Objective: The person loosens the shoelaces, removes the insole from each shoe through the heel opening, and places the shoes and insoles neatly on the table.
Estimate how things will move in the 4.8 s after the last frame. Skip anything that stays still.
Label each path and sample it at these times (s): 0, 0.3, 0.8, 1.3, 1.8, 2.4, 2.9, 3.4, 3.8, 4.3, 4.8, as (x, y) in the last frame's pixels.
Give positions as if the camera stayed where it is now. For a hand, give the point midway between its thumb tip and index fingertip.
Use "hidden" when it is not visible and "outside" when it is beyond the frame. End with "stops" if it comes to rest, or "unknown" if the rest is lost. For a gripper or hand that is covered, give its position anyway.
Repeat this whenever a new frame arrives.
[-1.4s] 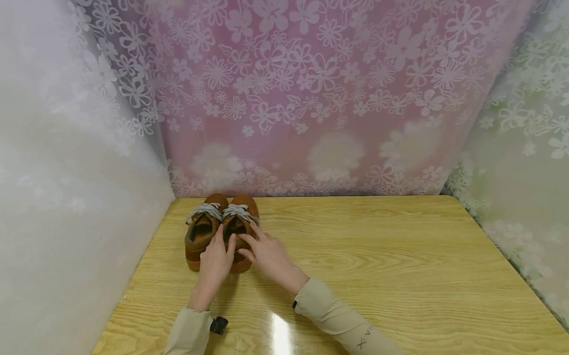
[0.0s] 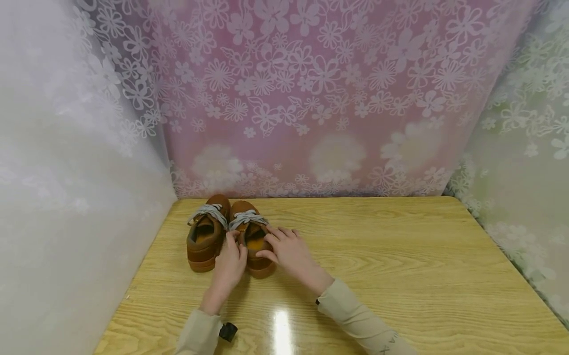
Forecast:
brown suede shoe: (252, 238) (256, 240) (257, 240) (261, 238) (270, 240) (279, 245) (277, 247) (284, 248) (292, 250) (302, 254) (310, 258)
gray shoelace: (248, 219) (251, 221) (253, 223) (261, 222) (266, 227) (276, 239) (277, 240) (284, 242) (293, 243) (302, 246) (309, 250)
left hand: (247, 238) (254, 241) (245, 220) (258, 221) (267, 226) (275, 235) (270, 236) (279, 240) (286, 243) (294, 247) (301, 252)
right hand: (267, 247) (275, 249) (268, 245) (280, 243) (298, 241) (311, 240) (300, 238) (306, 238) (314, 239) (324, 243) (331, 247)

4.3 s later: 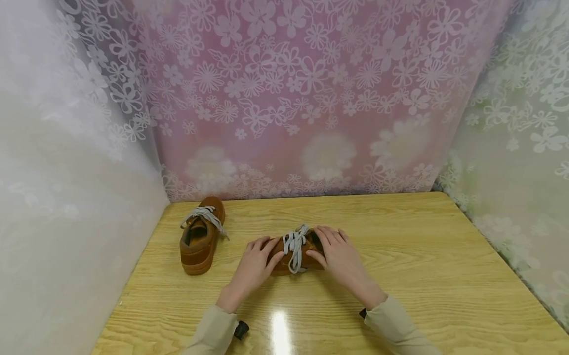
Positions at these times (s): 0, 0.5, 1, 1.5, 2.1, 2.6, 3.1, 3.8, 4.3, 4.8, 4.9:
gray shoelace: (295, 245) (302, 248) (303, 249) (304, 249) (304, 250) (302, 253) (302, 248) (302, 248) stops
left hand: (287, 246) (294, 250) (294, 250) (296, 250) (304, 247) stops

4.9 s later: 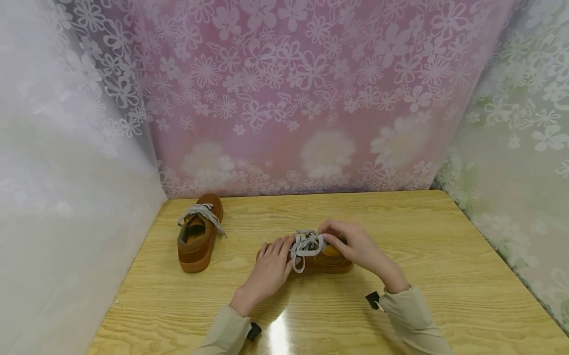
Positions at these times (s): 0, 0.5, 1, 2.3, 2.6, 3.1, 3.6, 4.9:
right hand: (326, 235) (317, 245) (329, 230) (324, 233) (335, 226) (331, 228) (318, 240) (318, 237)

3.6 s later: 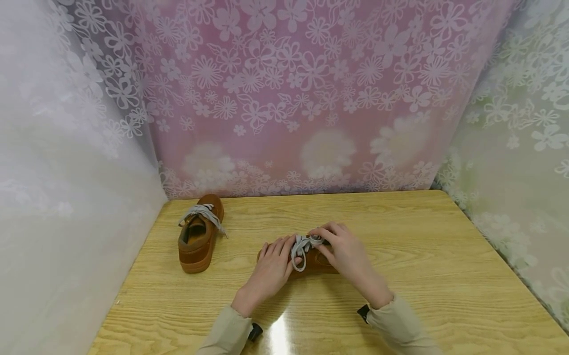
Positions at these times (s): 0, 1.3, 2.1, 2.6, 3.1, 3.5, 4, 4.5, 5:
right hand: (319, 240) (319, 237) (326, 230) (320, 239) (333, 213) (324, 192) (320, 213) (317, 243) (316, 249)

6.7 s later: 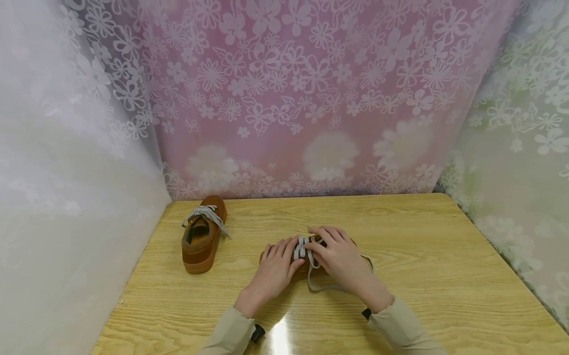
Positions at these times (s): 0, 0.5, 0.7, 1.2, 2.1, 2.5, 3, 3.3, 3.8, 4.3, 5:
right hand: (314, 251) (303, 269) (306, 263) (315, 250) (318, 240) (319, 248) (328, 235) (322, 244) (324, 244) (320, 233) (317, 247)

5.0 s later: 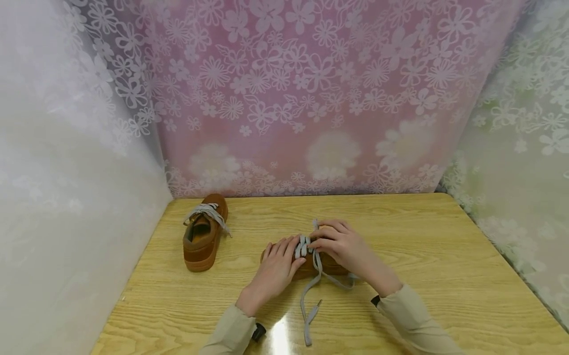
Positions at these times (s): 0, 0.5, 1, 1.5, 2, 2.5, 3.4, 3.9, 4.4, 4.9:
right hand: (319, 247) (332, 207) (321, 243) (329, 210) (318, 241) (322, 217) (326, 209) (321, 212) (318, 230) (327, 234)

